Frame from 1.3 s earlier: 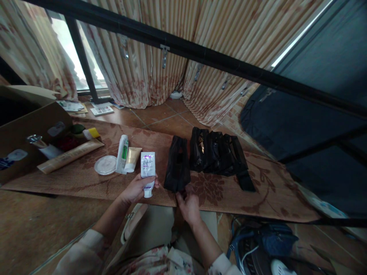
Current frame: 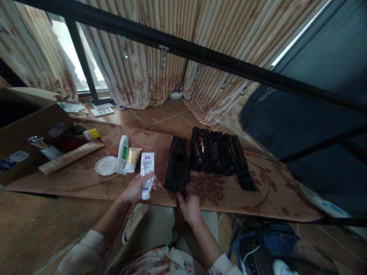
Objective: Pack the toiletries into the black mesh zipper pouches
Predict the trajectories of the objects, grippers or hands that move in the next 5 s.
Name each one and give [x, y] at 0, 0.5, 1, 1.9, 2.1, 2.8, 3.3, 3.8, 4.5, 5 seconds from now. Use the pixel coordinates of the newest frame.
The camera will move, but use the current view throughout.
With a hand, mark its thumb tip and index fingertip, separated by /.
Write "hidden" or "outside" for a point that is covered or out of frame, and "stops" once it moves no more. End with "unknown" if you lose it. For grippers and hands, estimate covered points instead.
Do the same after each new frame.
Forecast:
white tube with purple print: [147, 174] [147, 173] [146, 174] [146, 176] [147, 176] [146, 175] [146, 175] [144, 176] [143, 172] [140, 172]
left hand: [154, 174]/[155, 179] [153, 173]/[154, 179] [150, 168]/[154, 178] [150, 169]/[154, 180] [150, 170]/[154, 181] [151, 170]/[155, 178] [150, 171]/[155, 177] [141, 171]/[151, 172] [141, 171]/[147, 173] [139, 174]/[142, 173]

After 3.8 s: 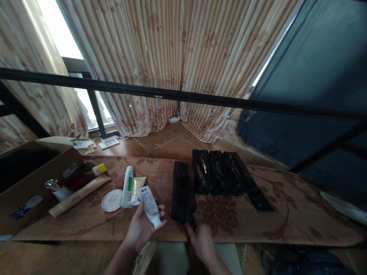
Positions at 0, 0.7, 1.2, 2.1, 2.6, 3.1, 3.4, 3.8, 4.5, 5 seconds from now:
white tube with purple print: [150, 207] [150, 203] [146, 204] [153, 196] [152, 182] [162, 181] [171, 185] [183, 192] [183, 186] hidden
left hand: [148, 202]/[157, 201] [147, 203]/[153, 204] [145, 205]/[149, 204] [155, 218]/[153, 206] [151, 210]/[149, 196] [165, 209]/[162, 195] [174, 210]/[170, 193] [187, 210]/[181, 194] [186, 197]/[182, 194] [187, 198]/[185, 199]

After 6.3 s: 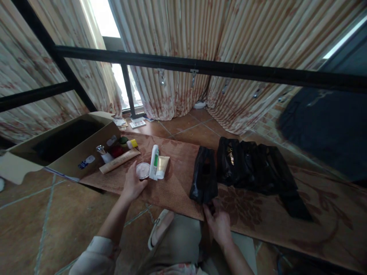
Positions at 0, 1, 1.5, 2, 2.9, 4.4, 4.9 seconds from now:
round pink jar: [143, 170] [153, 177] [170, 181] [176, 184] [172, 185] [172, 193] [172, 188]
left hand: [146, 179]/[137, 161] [144, 174]/[156, 170] [162, 176]/[178, 175] [166, 181]/[176, 171] [179, 190]/[173, 176] [170, 183]/[178, 180] [165, 177]/[178, 179]

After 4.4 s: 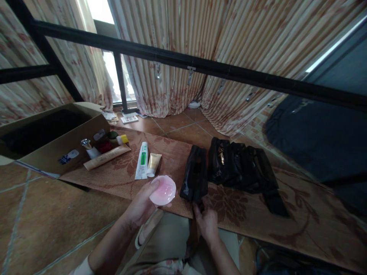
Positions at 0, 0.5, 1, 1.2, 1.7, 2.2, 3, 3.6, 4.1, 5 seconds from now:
round pink jar: [162, 191] [163, 186] [160, 180] [161, 180] [158, 177] [161, 175] [167, 173] [168, 172] [165, 174] [164, 176]
left hand: [161, 181]/[169, 178] [156, 174]/[169, 177] [158, 175]/[165, 171] [158, 176]/[165, 172] [155, 175]/[166, 178] [161, 177]/[160, 175] [167, 177]/[168, 174] [169, 177]/[168, 174] [169, 179]/[167, 173] [165, 175]/[166, 171]

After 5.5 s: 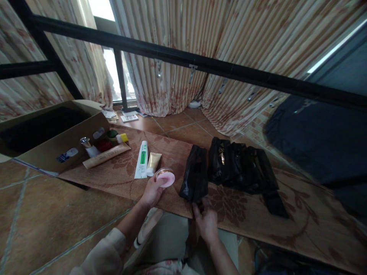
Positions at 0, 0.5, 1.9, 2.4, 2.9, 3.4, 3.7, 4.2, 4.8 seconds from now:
round pink jar: [165, 179] [163, 175] [163, 175] [164, 175] [162, 177] [161, 177] [162, 175] [180, 164] [188, 171]
left hand: [168, 179]/[167, 171] [161, 172]/[166, 171] [160, 173]/[166, 171] [167, 181]/[164, 172] [169, 179]/[166, 171] [167, 174]/[167, 172] [168, 173]/[168, 170] [185, 165]/[182, 159] [201, 174]/[199, 170]

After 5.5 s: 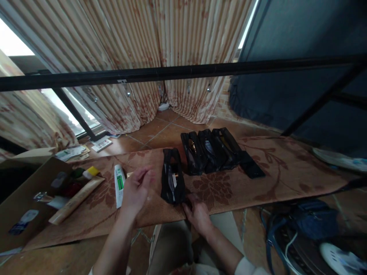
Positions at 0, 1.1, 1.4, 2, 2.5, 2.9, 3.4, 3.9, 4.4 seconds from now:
white and green toothpaste tube: [120, 185] [117, 181] [120, 181] [133, 178] [139, 179] [134, 178] [122, 183] [123, 189] [122, 191]
gold tube with white cap: [132, 183] [132, 183] [136, 181] [148, 183] stops
left hand: [154, 173]/[153, 169] [135, 191]/[125, 187] [139, 187]/[132, 183] [144, 189]/[141, 186] [142, 189]/[140, 183] [137, 187]/[138, 186] [132, 197]/[130, 188] [131, 199]/[131, 185] [116, 186]/[128, 183]

